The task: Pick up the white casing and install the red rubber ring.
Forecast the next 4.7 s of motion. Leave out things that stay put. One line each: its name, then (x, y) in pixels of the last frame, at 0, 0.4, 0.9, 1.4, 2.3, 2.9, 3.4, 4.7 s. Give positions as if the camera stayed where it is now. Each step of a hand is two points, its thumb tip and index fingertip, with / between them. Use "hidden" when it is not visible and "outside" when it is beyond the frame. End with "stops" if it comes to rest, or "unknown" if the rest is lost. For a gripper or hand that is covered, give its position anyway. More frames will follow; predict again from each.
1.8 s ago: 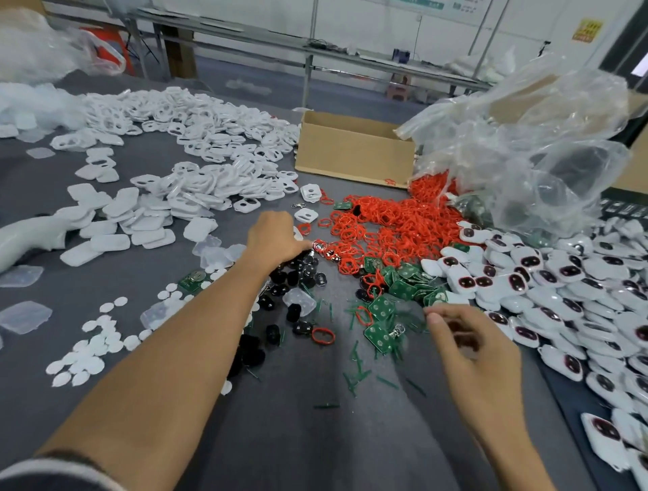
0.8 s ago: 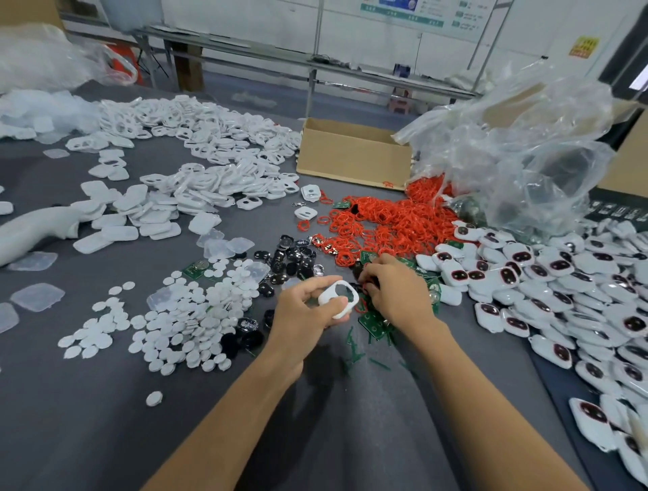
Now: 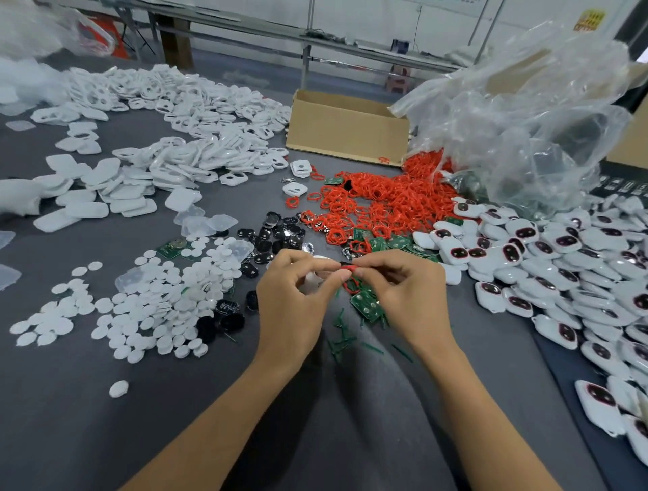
white plastic casing: (322, 265) (325, 265) (324, 266) (328, 286) (333, 282) (340, 286) (338, 291) (273, 253)
red rubber ring: (347, 268) (347, 273) (345, 276) (338, 272) (338, 272) (344, 276) (344, 279) (272, 242)
left hand: (348, 269)/(344, 266) (345, 273)/(343, 263) (338, 271)/(344, 265) (336, 266)/(338, 266) (335, 286)/(334, 246) (341, 279)/(353, 270) (336, 278)/(349, 274) (257, 243)/(277, 240)
right hand: (357, 268)/(354, 261) (353, 275)/(346, 269) (349, 275)/(342, 271) (346, 281)/(341, 273) (345, 276)/(344, 258) (342, 288)/(344, 264) (340, 294)/(344, 275) (304, 249)/(290, 234)

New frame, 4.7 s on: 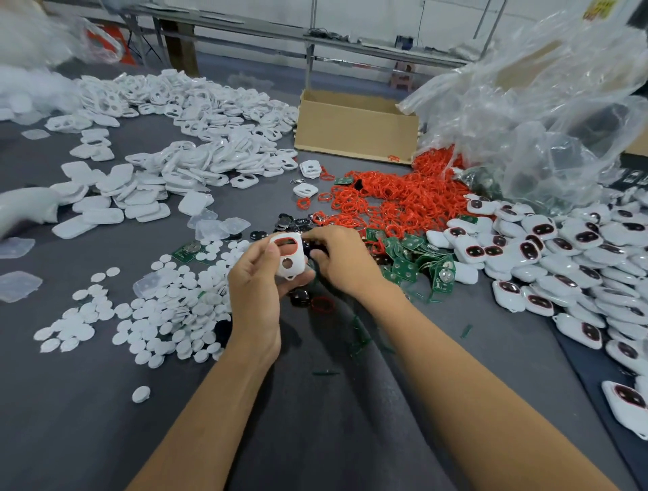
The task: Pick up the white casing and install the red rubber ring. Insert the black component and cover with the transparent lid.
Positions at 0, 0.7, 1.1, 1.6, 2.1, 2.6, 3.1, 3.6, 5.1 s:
white plastic casing: (289, 255) (301, 262) (332, 276) (335, 281) (349, 282) (331, 273) (353, 275) (343, 288) (341, 282)
red rubber ring: (287, 245) (301, 254) (334, 269) (337, 275) (352, 274) (334, 266) hidden hidden (335, 282)
black oval component: hidden (330, 240) (336, 270) (338, 276) (353, 274) (335, 267) hidden hidden (335, 282)
small white round button: hidden hidden hidden hidden hidden hidden hidden (265, 240) (349, 279)
left hand: (272, 246)/(292, 242) (290, 250)/(308, 247) (328, 267)/(337, 257) (330, 270)/(337, 258) (347, 275)/(354, 273) (336, 269)/(332, 265) (311, 282)/(318, 276) (330, 293)/(339, 290) (345, 289)/(353, 278)
right hand: (317, 251)/(303, 236) (326, 246)/(328, 239) (349, 272)/(346, 257) (343, 272)/(343, 256) (362, 267)/(358, 248) (328, 230)/(322, 228) (242, 244)/(236, 243) (269, 237)/(259, 239) (353, 280)/(352, 275)

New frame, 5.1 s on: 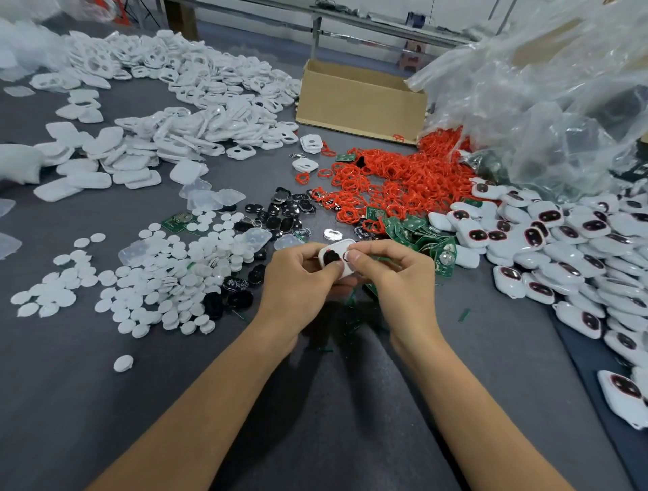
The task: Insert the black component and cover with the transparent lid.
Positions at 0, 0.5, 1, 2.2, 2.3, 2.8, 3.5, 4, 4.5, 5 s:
white plastic casing: (337, 258) (343, 258) (340, 259) (331, 261) (323, 256) (322, 263) (331, 260) (342, 266) (340, 265) (348, 267)
transparent lid: (253, 239) (253, 239) (253, 239) (253, 239) (253, 239) (244, 227) (366, 239) (376, 252) (387, 251) (347, 268)
left hand: (341, 266)/(351, 255) (348, 266)/(355, 255) (345, 261)/(350, 251) (339, 262)/(342, 252) (343, 265)/(345, 251) (349, 280)/(344, 261) (357, 284)/(346, 254) (365, 294)/(354, 258) stops
right hand: (350, 257)/(350, 251) (351, 257)/(361, 260) (359, 251)/(365, 254) (378, 238)/(362, 230) (337, 230)/(319, 224) (258, 223)/(257, 225) (356, 258)/(349, 236) (375, 254)/(372, 250) (377, 260)/(385, 231) (362, 260)/(356, 252)

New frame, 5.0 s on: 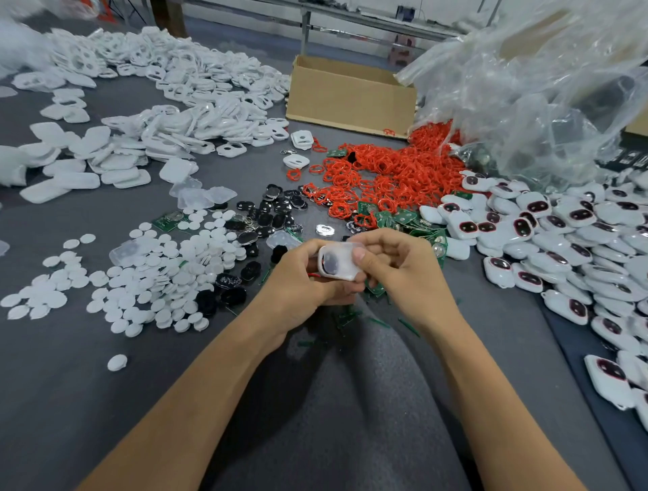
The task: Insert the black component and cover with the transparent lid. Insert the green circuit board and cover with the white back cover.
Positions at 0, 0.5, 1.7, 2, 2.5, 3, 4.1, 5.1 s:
white plastic casing: (340, 261) (336, 262) (283, 220) (271, 219) (294, 227) (308, 235) (317, 243) (312, 241)
black oval component: (330, 262) (330, 261) (276, 224) (264, 224) (287, 231) (300, 237) (309, 245) (304, 243)
transparent lid: (339, 261) (336, 262) (282, 220) (269, 220) (292, 227) (307, 235) (316, 243) (311, 241)
green circuit board: hidden hidden hidden hidden hidden hidden (440, 253) (365, 302)
left hand: (360, 289)/(351, 255) (358, 290)/(353, 255) (299, 227)/(285, 206) (288, 226)/(270, 203) (314, 237)/(299, 212) (327, 250)/(313, 220) (331, 262)/(326, 229) (326, 259)/(319, 227)
right hand: (354, 253)/(348, 246) (345, 255)/(350, 250) (398, 263)/(373, 247) (371, 232)/(349, 222) (335, 225)/(333, 211) (363, 263)/(357, 242) (423, 260)/(404, 248) (373, 276)/(373, 277)

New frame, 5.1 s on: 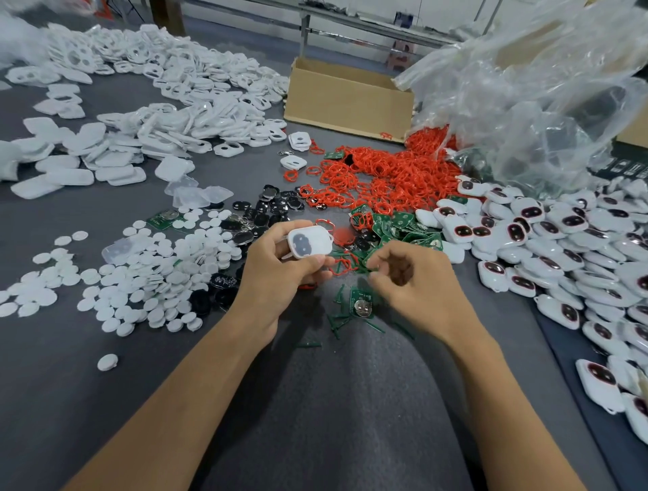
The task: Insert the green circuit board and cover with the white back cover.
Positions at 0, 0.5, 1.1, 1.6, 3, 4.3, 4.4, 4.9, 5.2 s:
white plastic casing: (310, 242) (312, 243) (316, 246) (316, 248) (316, 249) (329, 259) stops
green circuit board: (361, 304) (357, 301) (448, 291) (443, 302) (418, 321) (327, 259) stops
left hand: (323, 261)/(317, 228) (325, 263)/(320, 231) (328, 265)/(325, 234) (328, 267)/(327, 237) (327, 270)/(325, 238) (346, 282)/(345, 250) (346, 282)/(346, 250) (344, 282)/(345, 249) (346, 276)/(346, 251)
right hand: (370, 279)/(369, 279) (362, 305)/(351, 285) (441, 289)/(441, 288) (432, 303)/(440, 303) (421, 332)/(416, 307) (341, 261)/(338, 248) (342, 261)/(337, 248) (342, 261)/(339, 249) (347, 263)/(339, 252)

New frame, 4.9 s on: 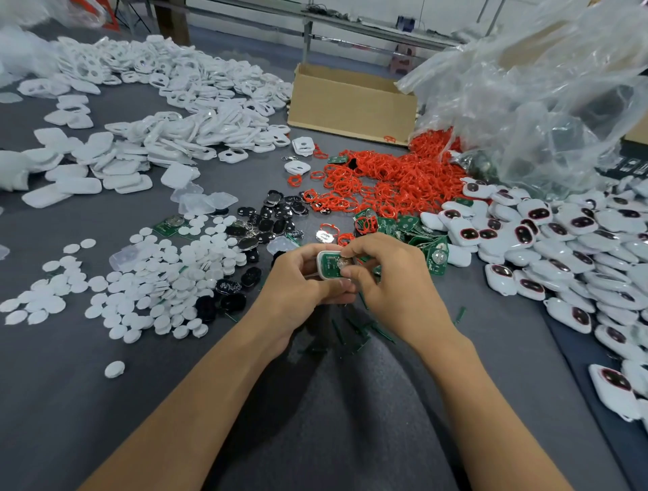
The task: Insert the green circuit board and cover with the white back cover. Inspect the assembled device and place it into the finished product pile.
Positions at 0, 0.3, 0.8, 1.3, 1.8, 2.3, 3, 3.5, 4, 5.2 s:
left hand: (349, 287)/(350, 254) (351, 281)/(350, 256) (334, 265)/(344, 256) (334, 262)/(345, 254) (336, 266)/(343, 258) (314, 278)/(327, 267) (322, 283)/(331, 277) unknown
right hand: (346, 266)/(343, 254) (352, 268)/(344, 257) (342, 268)/(339, 255) (340, 266)/(339, 248) (344, 262)/(341, 252) (220, 244)/(197, 246) (224, 247)/(214, 244) (214, 253)/(201, 256) (333, 201)/(322, 205) (230, 192)/(216, 187)

